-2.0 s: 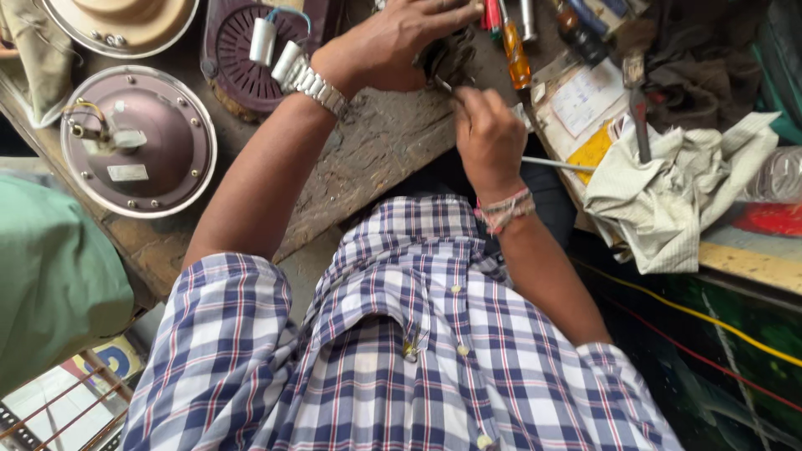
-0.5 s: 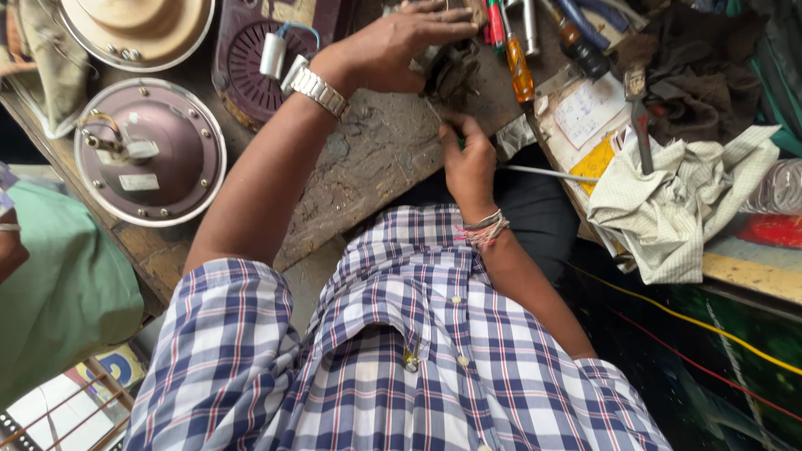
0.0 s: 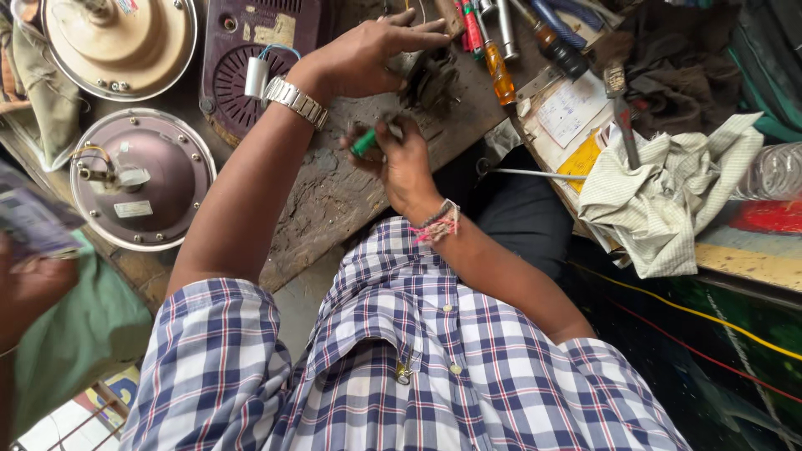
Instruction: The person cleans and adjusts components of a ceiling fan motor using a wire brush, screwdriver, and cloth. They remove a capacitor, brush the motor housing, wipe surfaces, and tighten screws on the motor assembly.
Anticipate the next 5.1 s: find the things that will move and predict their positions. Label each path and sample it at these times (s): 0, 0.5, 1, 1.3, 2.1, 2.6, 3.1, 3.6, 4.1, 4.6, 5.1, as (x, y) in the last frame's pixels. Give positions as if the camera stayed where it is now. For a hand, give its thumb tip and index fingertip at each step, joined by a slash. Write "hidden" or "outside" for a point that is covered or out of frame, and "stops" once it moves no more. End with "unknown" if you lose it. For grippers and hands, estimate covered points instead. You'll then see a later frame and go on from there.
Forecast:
small green-handled screwdriver: (371, 137) (381, 143) (388, 184) (380, 176) (342, 98) stops
bunch of purple banknotes: (31, 219) (31, 219) (31, 219) (31, 219) (218, 216) (446, 166) (427, 189) (417, 192) (427, 183) (424, 211) (428, 196)
small metal electric motor: (427, 73) (409, 66) stops
left hand: (397, 78)/(451, 35) (400, 73)/(436, 19) (379, 151)/(380, 162) (352, 129)/(345, 136) (347, 212)/(337, 187) (378, 185)/(408, 174) (407, 194)/(399, 188) (410, 195)/(405, 177) (400, 189)/(400, 175) (405, 199)/(410, 190) (354, 180)/(359, 144)
right hand: (383, 124)/(383, 120) (385, 130)/(382, 128) (379, 186)/(377, 174) (375, 187)/(382, 163) (253, 203)/(234, 185) (440, 167)/(438, 153) (448, 186)/(444, 176) (443, 188)/(444, 180) (466, 180)/(466, 170) (434, 193)/(432, 178) (436, 192)/(431, 192)

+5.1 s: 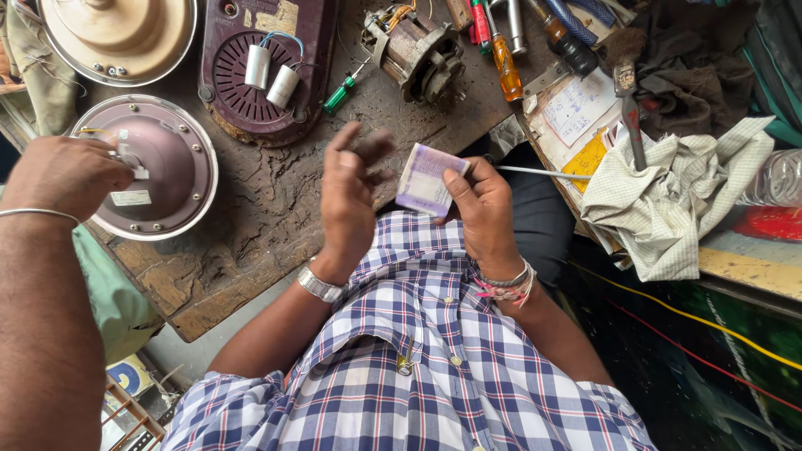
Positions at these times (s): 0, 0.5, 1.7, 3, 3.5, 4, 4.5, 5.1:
bunch of purple banknotes: (431, 180) (525, 172) hidden hidden hidden hidden hidden hidden
flat green-handled cutter: hidden hidden hidden outside outside outside outside (398, 195)
left hand: (357, 162)/(363, 127) (357, 238)/(365, 193) (366, 294)/(373, 269) (355, 171)/(342, 136) (368, 168)/(351, 135) (368, 167)/(363, 138) (368, 173)/(366, 143) (375, 164)/(385, 160)
right hand: (439, 177)/(434, 177) (525, 172)/(524, 156) (382, 393)/(394, 389) (492, 75)/(504, 49) outside outside outside (415, 216)/(419, 209)

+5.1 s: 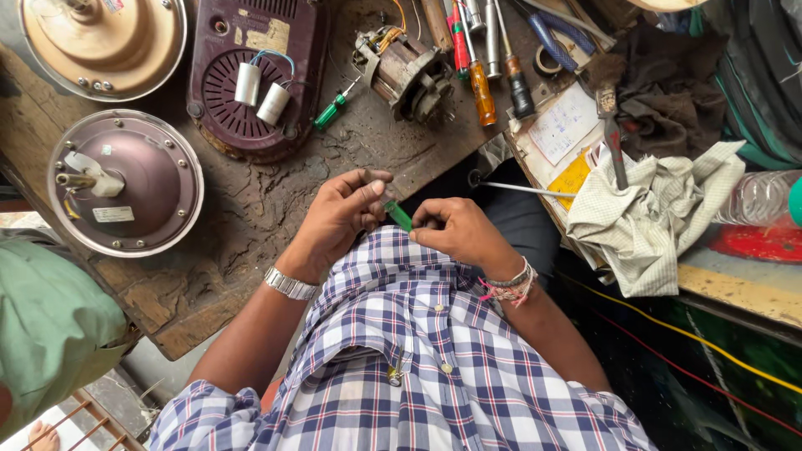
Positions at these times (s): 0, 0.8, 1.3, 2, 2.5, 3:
flat green-handled cutter: (399, 215) (480, 83) (465, 86) (453, 85) (443, 100) (442, 108)
left hand: (377, 186)/(386, 182) (396, 116)/(392, 73) (411, 88)/(408, 58) (409, 92)/(406, 54) stops
right hand: (414, 236)/(418, 229) (480, 97)/(480, 87) (467, 93)/(470, 83) (454, 92)/(457, 82) (447, 106)/(449, 97) (446, 112)/(448, 103)

